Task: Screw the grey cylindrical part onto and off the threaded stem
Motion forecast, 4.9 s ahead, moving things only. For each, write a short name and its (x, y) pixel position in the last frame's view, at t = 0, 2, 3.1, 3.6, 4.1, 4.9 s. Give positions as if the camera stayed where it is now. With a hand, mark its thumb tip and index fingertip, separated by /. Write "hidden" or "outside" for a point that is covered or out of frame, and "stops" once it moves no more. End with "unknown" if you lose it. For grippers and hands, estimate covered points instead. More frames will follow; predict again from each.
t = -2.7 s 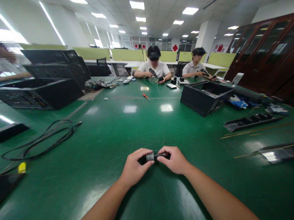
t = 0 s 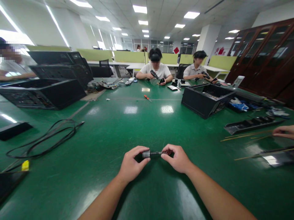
grey cylindrical part with black threaded stem: (148, 155) (24, 213) (24, 213) (72, 182) (95, 167) (153, 157)
left hand: (148, 158)/(149, 150) (150, 193)/(155, 171) unknown
right hand: (162, 156)/(162, 155) (166, 182)/(158, 178) (163, 171)/(155, 166) (162, 171)/(155, 166) (162, 174)/(155, 167) (161, 162)/(159, 155)

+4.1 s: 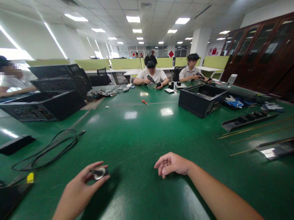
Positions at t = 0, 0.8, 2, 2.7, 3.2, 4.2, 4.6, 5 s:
grey cylindrical part with black threaded stem: (98, 174) (153, 159) stops
left hand: (109, 172)/(104, 163) (156, 164)/(156, 154) (157, 164)/(157, 156) (156, 164)/(157, 156) stops
right hand: (162, 175)/(155, 169) (162, 164)/(159, 157) (160, 162)/(159, 160) (160, 162)/(159, 160) (161, 161)/(160, 160) (162, 160)/(161, 159) stops

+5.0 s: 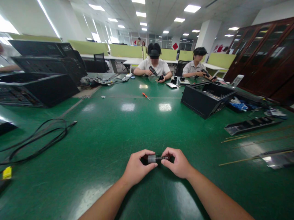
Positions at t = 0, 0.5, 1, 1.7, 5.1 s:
grey cylindrical part with black threaded stem: (153, 159) (152, 158) (151, 157) (151, 156) outside
right hand: (163, 162)/(163, 161) (163, 161)/(164, 160) (164, 159)/(165, 159) (164, 157)/(166, 160) (171, 145)/(163, 147)

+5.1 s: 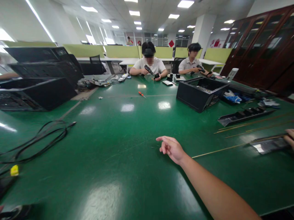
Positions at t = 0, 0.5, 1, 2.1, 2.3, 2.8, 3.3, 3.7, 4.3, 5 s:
grey cylindrical part with black threaded stem: (17, 213) (63, 187) (90, 173) (149, 149) stops
right hand: (163, 137)/(157, 140) (162, 138)/(156, 139) (162, 139)/(155, 140) (153, 152)/(153, 149) (153, 153)/(153, 149) (153, 152)/(153, 150) (154, 152)/(153, 150) stops

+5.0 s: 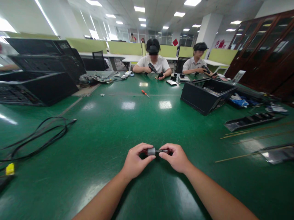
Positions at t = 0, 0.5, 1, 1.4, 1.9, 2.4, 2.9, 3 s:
right hand: (160, 155)/(159, 153) (160, 154)/(160, 152) (161, 152)/(161, 152) (162, 151)/(161, 151) (163, 150)/(162, 150) stops

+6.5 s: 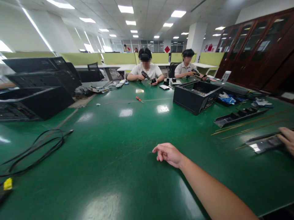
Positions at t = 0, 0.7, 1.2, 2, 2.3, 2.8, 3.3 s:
grey cylindrical part with black threaded stem: hidden hidden (99, 174) (147, 153) stops
right hand: (156, 145)/(153, 152) (156, 147)/(152, 153) (156, 152)/(152, 151) (156, 158)/(153, 149) (155, 158)/(153, 151) (153, 155)/(152, 152) (154, 156)/(153, 153)

